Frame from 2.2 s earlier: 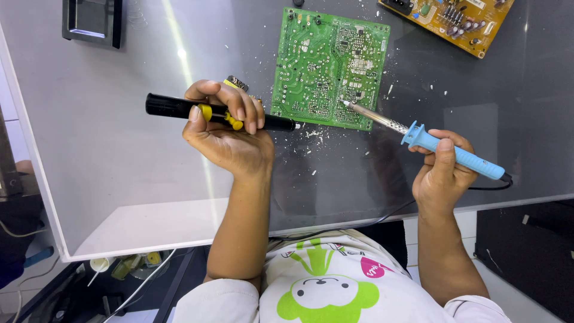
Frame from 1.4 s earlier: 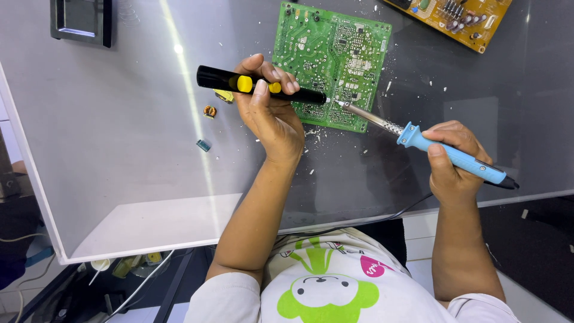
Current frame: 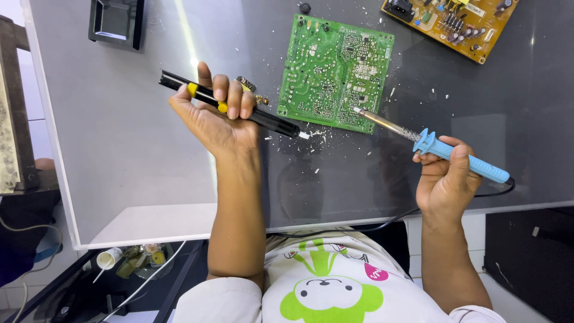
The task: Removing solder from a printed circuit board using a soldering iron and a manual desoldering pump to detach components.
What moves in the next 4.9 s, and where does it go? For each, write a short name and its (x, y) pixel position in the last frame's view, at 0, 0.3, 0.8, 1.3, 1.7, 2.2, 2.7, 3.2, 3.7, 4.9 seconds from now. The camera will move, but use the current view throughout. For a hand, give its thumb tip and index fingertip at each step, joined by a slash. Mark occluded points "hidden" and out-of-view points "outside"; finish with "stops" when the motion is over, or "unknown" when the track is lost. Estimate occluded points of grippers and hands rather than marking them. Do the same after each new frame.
black and yellow desoldering pump: (233, 105) (234, 112) (246, 111) (246, 80) (237, 72) (211, 73) (199, 34) (199, 14) (213, 16) (308, 60)
blue soldering iron: (432, 146) (438, 146) (438, 154) (445, 146) (439, 143) (406, 106) (397, 67) (473, 51) (456, 79) (459, 82)
green circuit board: (335, 74) (335, 74) (335, 74) (335, 74) (335, 74) (335, 74) (335, 74) (335, 74) (335, 74) (320, 63)
left hand: (187, 86)/(204, 66) (197, 92)/(198, 74) (217, 90)/(221, 74) (234, 68)/(216, 43) (234, 54)/(224, 38) (183, 61)/(168, 45) (203, 21)/(182, 5) (214, 9)/outside outside (321, 117)/(311, 19)
right hand: (460, 146)/(443, 142) (468, 149)/(451, 144) (478, 166)/(453, 150) (476, 155)/(458, 142) (470, 150)/(450, 141) (432, 118)/(418, 103) (426, 75)/(409, 64) (522, 37)/(487, 47) (501, 68)/(465, 78) (506, 70)/(468, 81)

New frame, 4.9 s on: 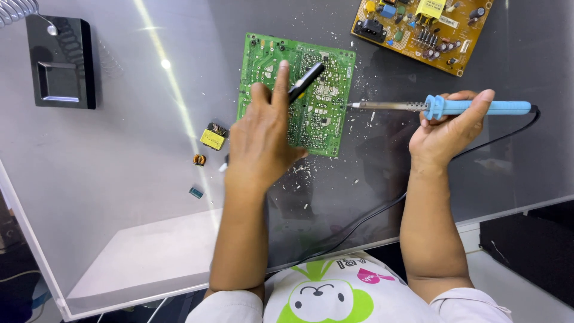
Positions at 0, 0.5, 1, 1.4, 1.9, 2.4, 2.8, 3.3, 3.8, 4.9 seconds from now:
black and yellow desoldering pump: (283, 101) (219, 90) (250, 89) (248, 89) (247, 88) (238, 82) (203, 83) (236, 83) (250, 81) (170, 108)
blue soldering iron: (442, 107) (443, 105) (414, 108) (399, 111) (402, 111) (402, 118) (397, 136) (386, 153) (387, 158) (410, 154)
green circuit board: (295, 94) (293, 69) stops
left hand: (304, 156)/(279, 60) (247, 114)/(197, 59) (259, 102)/(229, 58) (255, 102)/(229, 58) (256, 100)/(230, 58) (255, 88)/(227, 57) (226, 78)/(197, 48) (259, 78)/(228, 48) (274, 81)/(246, 50) (147, 109)/(209, 102)
right hand: (489, 96)/(451, 104) (491, 92)/(452, 100) (455, 98)/(421, 103) (438, 100)/(407, 104) (441, 100)/(409, 105) (436, 106)/(410, 112) (413, 123)/(403, 128) (396, 145)/(394, 147) (395, 154)/(395, 154) (437, 153)/(426, 151)

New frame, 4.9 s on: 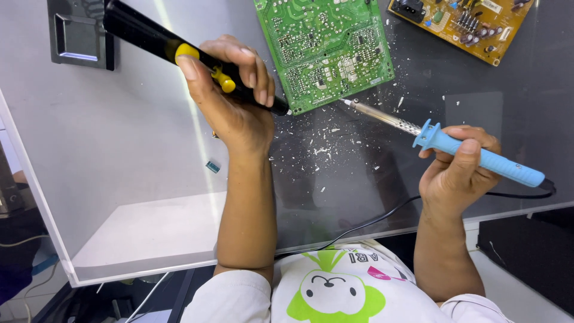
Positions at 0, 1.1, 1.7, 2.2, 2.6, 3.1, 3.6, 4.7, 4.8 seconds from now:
black and yellow desoldering pump: (206, 65) (262, 51) (278, 55) (325, 62) (251, 70) (188, 81) (231, 70) (364, 65) (351, 59)
blue soldering iron: (439, 141) (420, 140) (409, 150) (446, 141) (428, 148) (406, 155) (405, 153) (433, 147) (424, 152)
left hand: (184, 61)/(247, 62) (255, 48)/(271, 20) (283, 51)/(289, 26) (347, 68)/(332, 28) (258, 91)/(282, 64) (158, 67)/(197, 57) (210, 60)/(244, 50) (371, 83)/(371, 39) (363, 82)/(355, 39)
right hand: (471, 141)/(456, 139) (442, 139)/(433, 133) (421, 153)/(417, 150) (478, 150)/(461, 138) (456, 157)/(444, 145) (425, 165)/(420, 152) (422, 164)/(417, 150) (461, 159)/(450, 145) (450, 165)/(442, 152)

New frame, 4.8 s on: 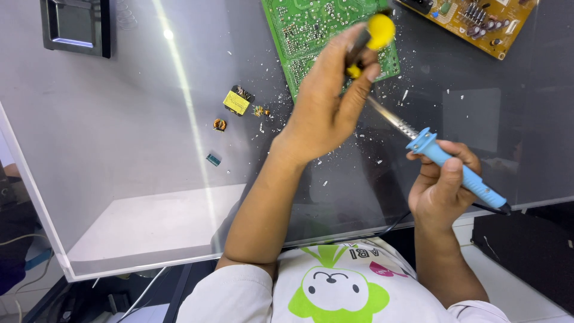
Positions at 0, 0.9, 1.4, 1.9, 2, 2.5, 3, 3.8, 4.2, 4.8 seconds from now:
black and yellow desoldering pump: (361, 49) (222, 66) (265, 58) (305, 57) (337, 59) (218, 76) (202, 69) (223, 56) (268, 63) (278, 63)
blue soldering iron: (429, 147) (403, 155) (399, 157) (423, 147) (436, 144) (410, 155) (396, 156) (406, 141) (408, 135) (427, 133)
left hand: (372, 73)/(365, 28) (200, 49)/(228, 54) (250, 45)/(279, 40) (332, 61)/(324, 33) (356, 64)/(353, 23) (133, 108)/(254, 101) (188, 58)/(201, 56) (242, 25)/(239, 30) (282, 57)/(266, 29) (285, 62)/(273, 42)
right hand: (454, 160)/(446, 147) (418, 168)/(413, 155) (409, 170)/(406, 160) (446, 157)/(437, 146) (461, 155)/(451, 143) (426, 167)/(421, 153) (408, 170)/(407, 157) (420, 149)/(417, 135) (430, 141)/(421, 131) (456, 132)/(433, 133)

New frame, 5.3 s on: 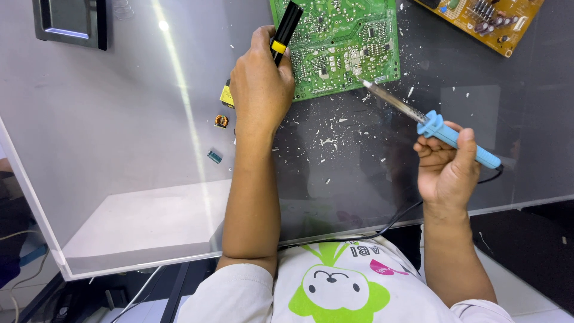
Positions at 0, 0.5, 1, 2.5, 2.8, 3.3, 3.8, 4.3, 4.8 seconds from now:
black and yellow desoldering pump: (276, 56) (276, 57) (268, 54) (255, 36) (259, 36) (261, 35) (270, 37) (278, 39) (307, 37)
blue soldering iron: (436, 128) (438, 138) (446, 130) (415, 133) (414, 137) (412, 140) (409, 143) (403, 151) (418, 163)
left hand: (282, 54)/(274, 33) (282, 54)/(273, 37) (276, 51)/(270, 36) (274, 25)/(256, 6) (278, 25)/(260, 6) (280, 25)/(263, 6) (288, 27)/(274, 11) (296, 29)/(283, 14) (328, 34)/(325, 19)
right hand: (467, 131)/(446, 127) (465, 144)/(453, 135) (479, 133)/(459, 129) (439, 136)/(432, 130) (438, 140)/(433, 133) (434, 143)/(427, 135) (426, 145)/(421, 138) (414, 154)/(413, 150) (436, 173)/(434, 163)

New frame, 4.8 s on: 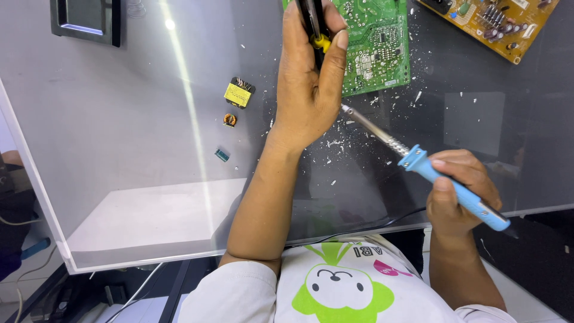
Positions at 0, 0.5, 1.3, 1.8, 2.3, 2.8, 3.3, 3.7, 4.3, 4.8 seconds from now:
black and yellow desoldering pump: (319, 38) (229, 66) (245, 55) (258, 47) (282, 41) (288, 40) (314, 36) (257, 60) (229, 59) (239, 49)
blue soldering iron: (423, 166) (441, 135) (428, 133) (427, 130) (428, 124) (426, 128) (454, 130) (463, 114) (441, 116) (421, 111)
left hand: (340, 35)/(337, 20) (164, 42)/(246, 87) (219, 37)/(244, 18) (266, 31)/(254, 6) (309, 43)/outside (312, 43)/outside (335, 46)/outside (203, 64)/(274, 77) (220, 47)/(226, 35) (241, 25)/(248, 26)
right hand: (441, 176)/(440, 166) (482, 136)/(456, 134) (464, 132)/(442, 131) (463, 125)/(441, 126) (463, 114)/(438, 118) (460, 121)/(434, 124) (497, 132)/(468, 128) (518, 109)/(475, 115) (491, 100)/(451, 110) (469, 97)/(431, 103)

